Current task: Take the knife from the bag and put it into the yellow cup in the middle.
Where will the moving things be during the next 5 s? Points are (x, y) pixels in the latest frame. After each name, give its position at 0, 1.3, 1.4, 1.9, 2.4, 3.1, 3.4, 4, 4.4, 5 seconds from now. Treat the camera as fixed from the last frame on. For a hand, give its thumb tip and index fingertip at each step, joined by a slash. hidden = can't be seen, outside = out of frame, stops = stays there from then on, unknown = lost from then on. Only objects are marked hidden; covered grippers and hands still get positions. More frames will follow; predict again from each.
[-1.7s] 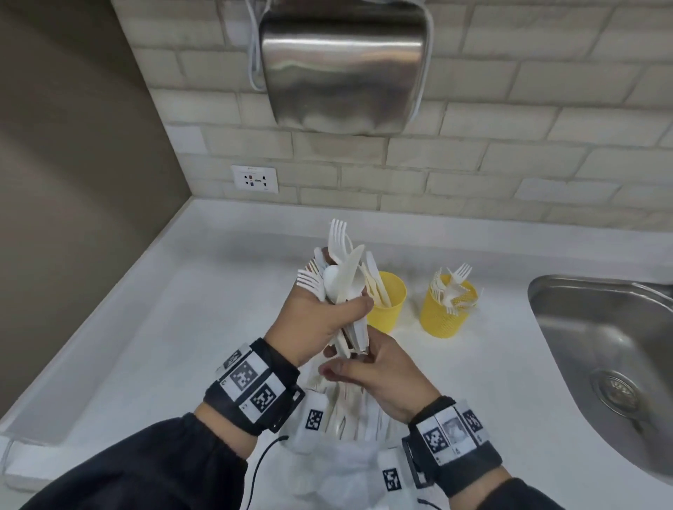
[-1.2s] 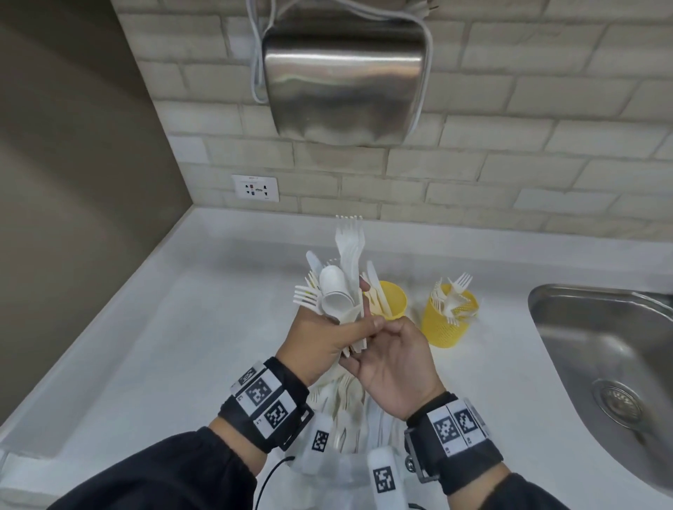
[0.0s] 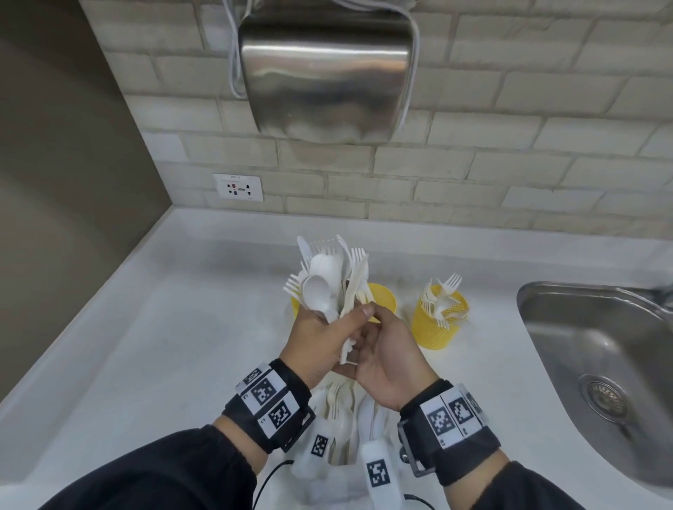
bunch of white plastic cutlery: (331, 294) (301, 272) (297, 263) (306, 267) (303, 263) (299, 259) (312, 269) (331, 281) (331, 281) (332, 292)
pair of white plastic knives: hidden hidden hidden hidden hidden hidden (378, 193) (375, 230) (377, 224) (468, 222)
left hand: (367, 310)/(364, 309) (338, 284)/(332, 285) (334, 273)/(323, 275) (337, 282)/(332, 279) (332, 287)/(320, 292) (332, 288)/(319, 286) (338, 292)/(325, 297) (348, 317)/(339, 306) (348, 316)/(340, 308) (336, 311)/(333, 300)
right hand: (365, 302)/(336, 303) (351, 274)/(328, 299) (353, 292)/(320, 337) (348, 284)/(319, 321) (351, 238)/(358, 202) (302, 234)/(316, 245) (398, 150)/(382, 166) (346, 236)/(344, 246) (363, 209)/(359, 222) (522, 191)/(488, 201)

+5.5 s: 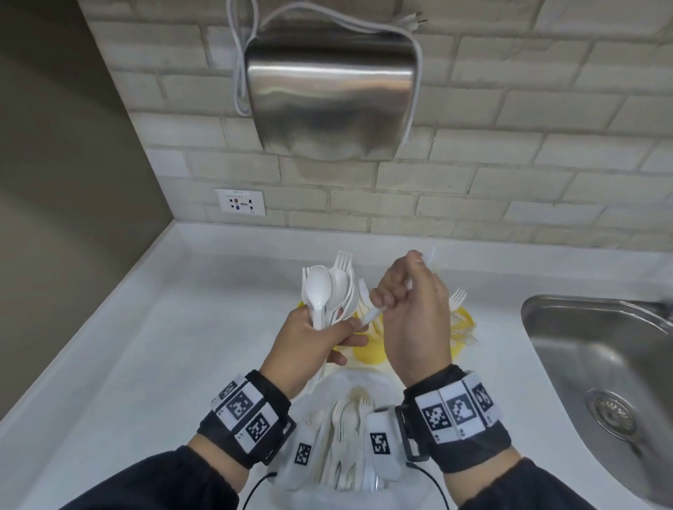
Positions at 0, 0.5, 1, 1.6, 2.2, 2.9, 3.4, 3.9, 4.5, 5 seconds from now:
bunch of white plastic cutlery: (326, 299) (308, 299) (328, 306) (326, 301) (319, 292) (331, 296) (328, 304) (334, 308) (335, 306) (324, 302)
pair of white plastic knives: (391, 297) (383, 281) (391, 296) hidden hidden hidden (367, 308) stops
bunch of white plastic forks: hidden hidden hidden hidden (361, 287) (365, 285) (437, 253) (396, 279) (390, 269) (440, 251)
left hand: (356, 318)/(354, 316) (334, 315)/(333, 324) (361, 323)/(355, 338) (361, 321)/(351, 330) (355, 310)/(342, 322) (362, 321)/(354, 317) (357, 329)/(343, 323) (359, 320)/(349, 298) (358, 316)/(349, 305) (347, 324)/(352, 292)
right hand: (410, 254)/(402, 285) (399, 257)/(386, 267) (396, 268)/(397, 280) (375, 288)/(379, 281) (354, 291)/(352, 288) (356, 280)/(360, 301) (462, 226)/(445, 215) (365, 271)/(364, 268) (365, 261)/(360, 273) (437, 221)/(425, 230)

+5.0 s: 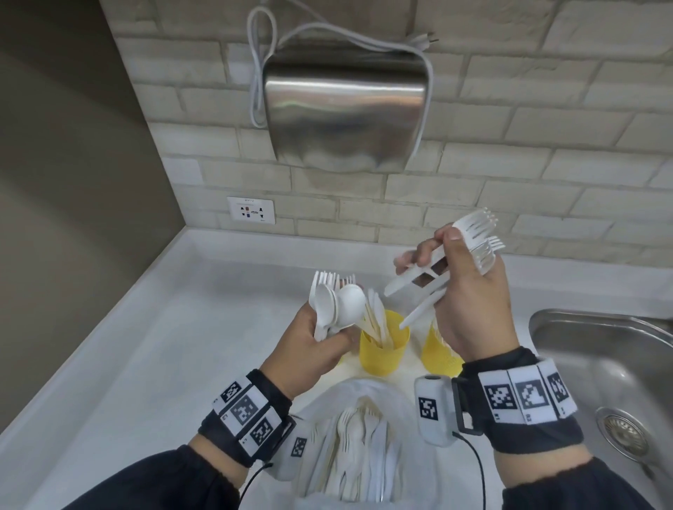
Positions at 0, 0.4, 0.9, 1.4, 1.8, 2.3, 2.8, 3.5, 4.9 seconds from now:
bunch of white plastic cutlery: (334, 310) (339, 309) (342, 302) (349, 316) (354, 319) (357, 321) (358, 316) (361, 338) (395, 345)
bunch of white plastic forks: (450, 263) (403, 294) (405, 291) (444, 259) (433, 251) (408, 271) (410, 264) (495, 268) (509, 286)
left hand: (357, 332)/(362, 301) (350, 349)/(347, 350) (353, 332)/(351, 330) (356, 339)/(363, 323) (356, 339)/(353, 314) (353, 335)/(355, 310) (360, 333)/(359, 309) (358, 357)/(370, 350) (406, 364)/(414, 348)
right hand: (447, 233)/(436, 242) (369, 289)/(368, 303) (373, 279)/(366, 287) (438, 233)/(413, 243) (404, 237)/(404, 263) (372, 298)/(378, 291) (369, 287)/(395, 291) (494, 233)/(493, 233) (490, 270)/(489, 277)

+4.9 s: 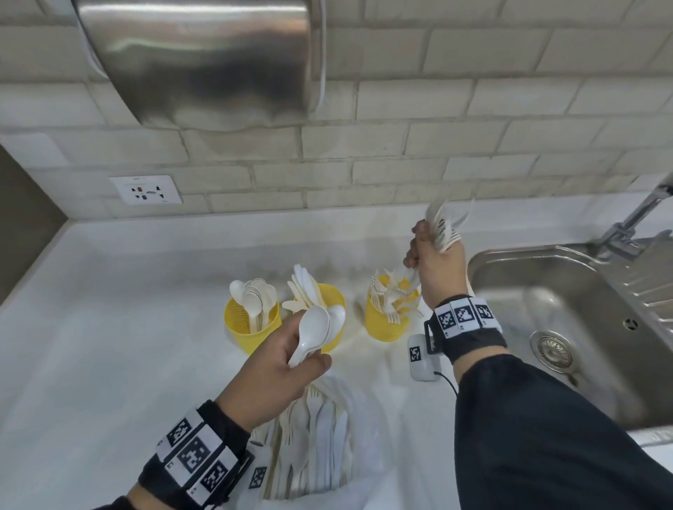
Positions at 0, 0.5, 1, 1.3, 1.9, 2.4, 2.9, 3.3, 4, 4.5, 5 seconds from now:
bunch of white plastic cutlery: (313, 334) (314, 330) (314, 330) (315, 331) (317, 331) (314, 328) (312, 327) (308, 321) (290, 307) (287, 332) (270, 321)
bunch of white plastic forks: (437, 242) (426, 242) (444, 244) (424, 249) (410, 269) (392, 292) stops
left hand: (329, 352)/(334, 335) (328, 350)/(333, 333) (329, 351)/(331, 336) (332, 354)/(334, 338) (335, 353)/(335, 339) (334, 351)/(332, 338) (332, 349)/(330, 334) (325, 345)/(326, 325) (310, 314)/(315, 335) (305, 342)/(312, 352) (268, 330)/(270, 346)
right hand: (419, 226)/(417, 235) (411, 233)/(407, 245) (431, 227)/(415, 242) (403, 246)/(401, 250) (392, 264)/(428, 227) (381, 263)/(389, 237) (383, 258)/(376, 247) (398, 270)/(400, 233) (320, 299)/(304, 283) (283, 304)/(276, 311) (276, 283)/(276, 295)

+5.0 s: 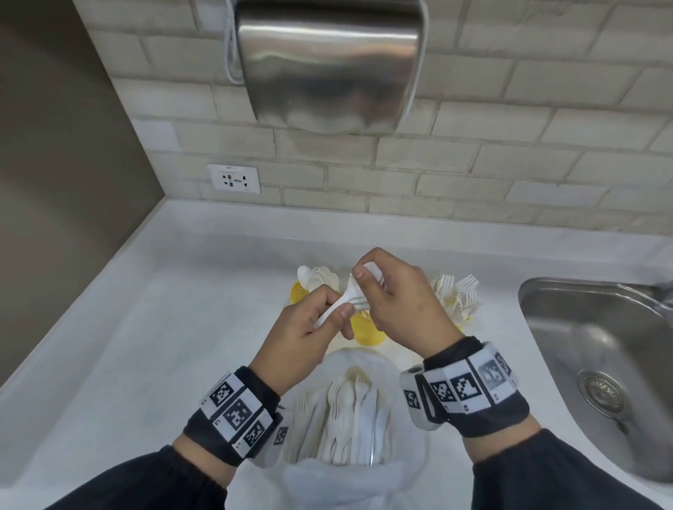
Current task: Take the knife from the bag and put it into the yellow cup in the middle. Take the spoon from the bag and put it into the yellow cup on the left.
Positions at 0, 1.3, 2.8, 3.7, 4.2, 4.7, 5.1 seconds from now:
bunch of white plastic cutlery: (347, 299) hidden (322, 291) stops
bunch of white plastic cutlery: hidden hidden (345, 419) (344, 409) (340, 406) (339, 412) (339, 414)
left hand: (348, 304)/(346, 319) (310, 320)/(312, 317) (326, 425)/(305, 422) (341, 450)/(330, 442) (338, 451)/(333, 440) (363, 458)/(346, 448) (351, 464)/(341, 443)
right hand: (359, 266)/(357, 276) (311, 289)/(315, 284) (368, 423)/(389, 444) (344, 429)/(365, 408) (347, 420)/(350, 426) (346, 425)/(359, 436) (339, 419)/(349, 417)

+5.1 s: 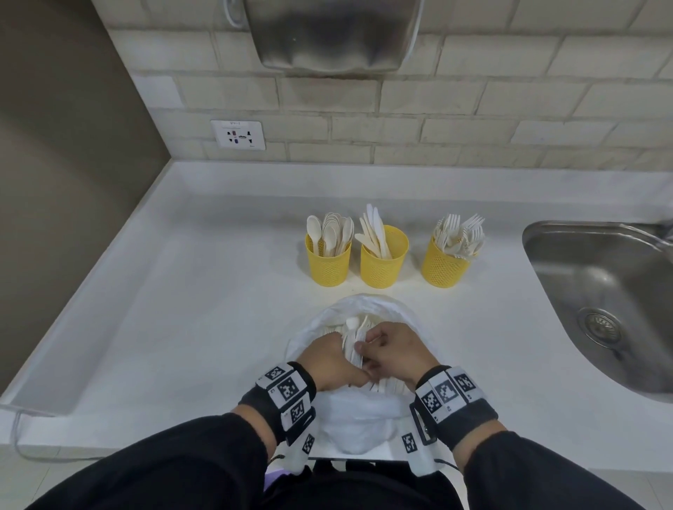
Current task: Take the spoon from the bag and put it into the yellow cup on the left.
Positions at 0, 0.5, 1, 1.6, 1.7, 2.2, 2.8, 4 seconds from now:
bunch of white plastic cutlery: (355, 343) (354, 344) (361, 336) (364, 328) (361, 317) (347, 263) (348, 260) (367, 253)
left hand: (369, 380)/(359, 367) (362, 373)/(360, 364) (367, 370)/(369, 362) (380, 343)/(376, 341) (372, 330)/(372, 328) (377, 269)/(367, 259) (379, 267)/(369, 252) (392, 267)/(397, 262)
right hand: (356, 347)/(365, 346) (369, 316)/(371, 319) (377, 294)/(366, 295) (366, 285)/(359, 286) (380, 273)/(373, 271) (335, 327)/(342, 325) (372, 268)/(344, 262) (419, 225)/(412, 234)

